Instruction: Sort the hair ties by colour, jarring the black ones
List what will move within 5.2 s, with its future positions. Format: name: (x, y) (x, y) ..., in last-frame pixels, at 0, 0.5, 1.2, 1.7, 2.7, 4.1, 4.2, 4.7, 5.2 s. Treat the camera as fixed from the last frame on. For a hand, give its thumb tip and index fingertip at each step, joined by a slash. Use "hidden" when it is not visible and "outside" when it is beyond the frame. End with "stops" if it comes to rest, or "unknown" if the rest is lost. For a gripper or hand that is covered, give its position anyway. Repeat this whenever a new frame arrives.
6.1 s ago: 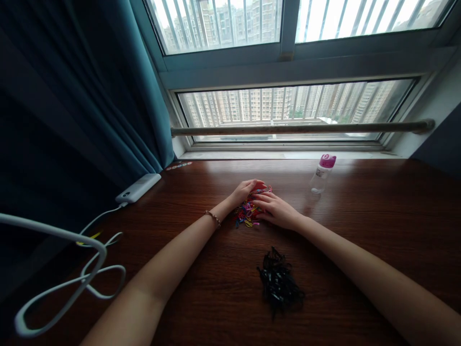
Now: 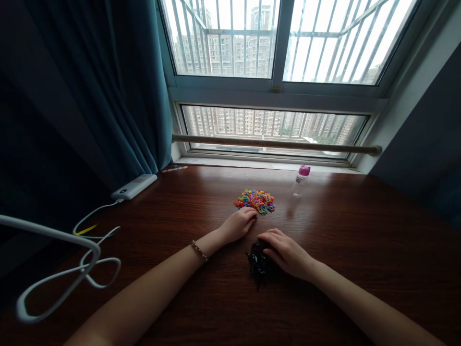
clear plastic jar: (300, 185) (300, 185) (299, 187) (288, 211) (273, 204) (266, 198) (268, 200) (245, 224) (246, 225)
pink jar lid: (304, 170) (304, 170) (305, 172) (310, 199) (320, 202) (303, 212) stops
left hand: (255, 220)/(260, 218) (255, 221)/(261, 220) (256, 222)/(259, 225) (278, 228)/(276, 204) (264, 204)/(271, 206) (268, 215)/(266, 202) (269, 216)/(267, 200) (236, 231)/(245, 216) (237, 231)/(246, 216)
right hand: (266, 252)/(257, 240) (291, 193)/(292, 180) (301, 177)/(302, 167) (302, 205)/(312, 192) (316, 199)/(316, 193) (305, 208)/(306, 202) (306, 208)/(308, 202) (263, 277)/(265, 259) (267, 267)/(261, 266)

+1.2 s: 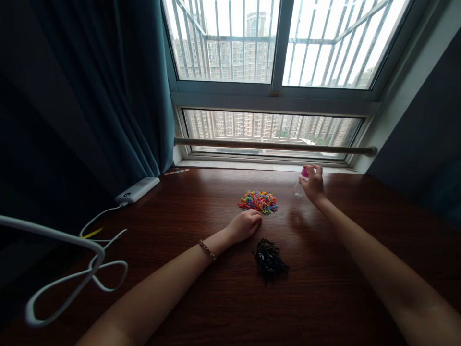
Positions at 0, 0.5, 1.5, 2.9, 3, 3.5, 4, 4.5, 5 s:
clear plastic jar: (300, 186) (292, 209) (276, 203) (270, 198) (272, 199) (250, 223) (251, 224) (251, 222) (254, 228)
pink jar lid: (306, 172) (313, 197) (321, 200) (304, 211) stops
left hand: (260, 222)/(264, 224) (283, 226)/(280, 203) (268, 203)/(274, 205) (272, 214)/(270, 202) (273, 215)/(270, 200) (242, 230)/(250, 215) (243, 230)/(251, 215) (243, 229)/(251, 214) (247, 231)/(256, 217)
right hand: (302, 177)/(303, 167) (305, 203)/(314, 190) (317, 198)/(317, 192) (307, 207)/(308, 201) (308, 206)/(309, 201) (271, 272)/(272, 256) (273, 264)/(268, 263) (278, 244)/(274, 241) (281, 237)/(278, 232)

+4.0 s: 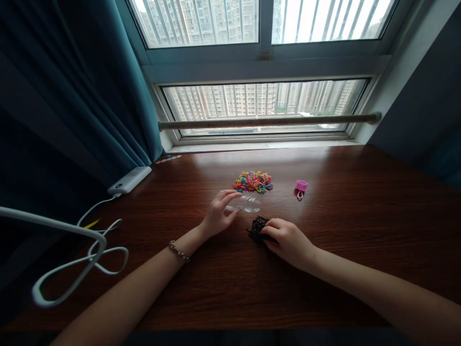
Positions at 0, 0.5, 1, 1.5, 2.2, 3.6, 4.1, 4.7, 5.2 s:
clear plastic jar: (244, 204) (244, 202) (248, 207) (255, 210) (254, 210) (242, 199) (285, 190) (295, 203) (294, 208)
pile of black hair ties: (261, 229) (264, 230) (265, 233) (265, 233) (265, 233) (265, 233) (265, 233) (272, 234) (272, 233)
left hand: (236, 210)/(243, 196) (236, 210)/(243, 195) (240, 211)/(248, 197) (245, 218)/(252, 202) (248, 220)/(252, 201) (251, 222)/(245, 201) (259, 241)/(259, 208) (263, 239)/(276, 227) (260, 224)/(265, 224)
right hand: (267, 239)/(262, 239) (270, 221)/(267, 218) (273, 214)/(271, 209) (275, 212)/(277, 207) (277, 211)/(276, 211) (272, 217)/(268, 207) (284, 203)/(284, 187) (297, 213)/(295, 199) (297, 216)/(293, 201)

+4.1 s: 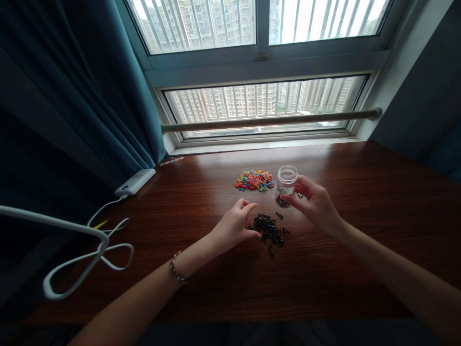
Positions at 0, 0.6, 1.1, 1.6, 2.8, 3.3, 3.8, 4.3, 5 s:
clear plastic jar: (285, 186) (296, 199) (294, 204) (297, 205) (294, 214) (292, 208) (303, 196) (305, 194) (257, 189)
pile of black hair ties: (268, 229) (274, 230) (274, 230) (277, 233) (277, 233) (277, 233) (277, 233) (277, 233) (269, 228)
left hand: (261, 237)/(260, 206) (265, 235)/(278, 223) (262, 221)/(267, 221) (261, 209)/(264, 205) (274, 208)/(271, 207) (271, 201)/(274, 199) (265, 207)/(261, 201) (272, 224)/(275, 208) (258, 203)/(256, 185)
right hand: (284, 200)/(284, 184) (297, 209)/(296, 196) (297, 213)/(293, 198) (302, 216)/(294, 199) (294, 225)/(287, 208) (295, 219)/(288, 203) (305, 206)/(299, 192) (306, 203)/(301, 189) (268, 233)/(262, 211)

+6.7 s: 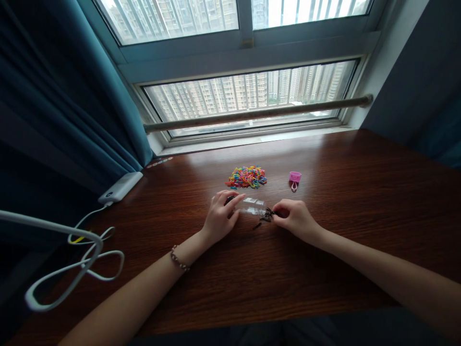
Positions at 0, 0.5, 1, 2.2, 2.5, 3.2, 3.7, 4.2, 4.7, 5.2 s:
clear plastic jar: (249, 206) (250, 207) (253, 210) (313, 174) (304, 187) (304, 189) stops
left hand: (236, 210)/(245, 196) (239, 211)/(248, 198) (246, 218)/(251, 200) (266, 238)/(270, 220) (293, 262)/(303, 252) (257, 233)/(261, 206) (266, 221)/(266, 214) (261, 216)/(268, 211) (256, 220)/(252, 216) (273, 219)/(272, 209)
right hand: (273, 216)/(272, 217) (275, 212)/(273, 212) (275, 210)/(271, 209) (309, 177)/(314, 166) (303, 188)/(306, 176) (303, 190)/(306, 178) (302, 190)/(305, 180) stops

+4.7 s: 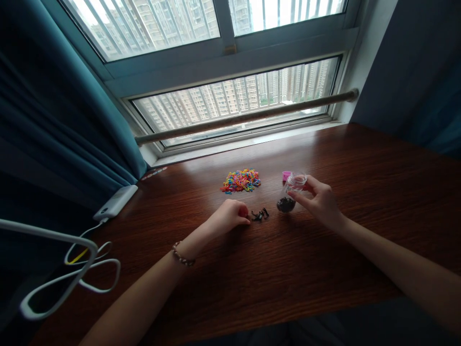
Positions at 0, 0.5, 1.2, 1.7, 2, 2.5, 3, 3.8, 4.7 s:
clear plastic jar: (292, 192) (293, 192) (292, 191) (284, 200) (283, 206) (283, 206) (286, 197) (283, 200) (289, 190)
pile of black hair ties: (259, 215) (264, 212) (263, 210) (260, 191) (270, 200) (274, 203) (298, 205) (296, 204) (297, 196)
left hand: (251, 224)/(247, 219) (268, 221)/(266, 211) (262, 211)/(265, 211) (262, 197)/(261, 193) (270, 206)/(269, 200) (269, 201)/(270, 198) (252, 225)/(254, 221) (265, 200)/(264, 198) (265, 195)/(267, 191)
right hand: (290, 193)/(292, 184) (290, 193)/(292, 183) (290, 192)/(293, 182) (282, 209)/(277, 187) (280, 216)/(272, 193) (280, 215)/(273, 193) (282, 206)/(281, 186) (282, 207)/(279, 190) (286, 197)/(287, 183)

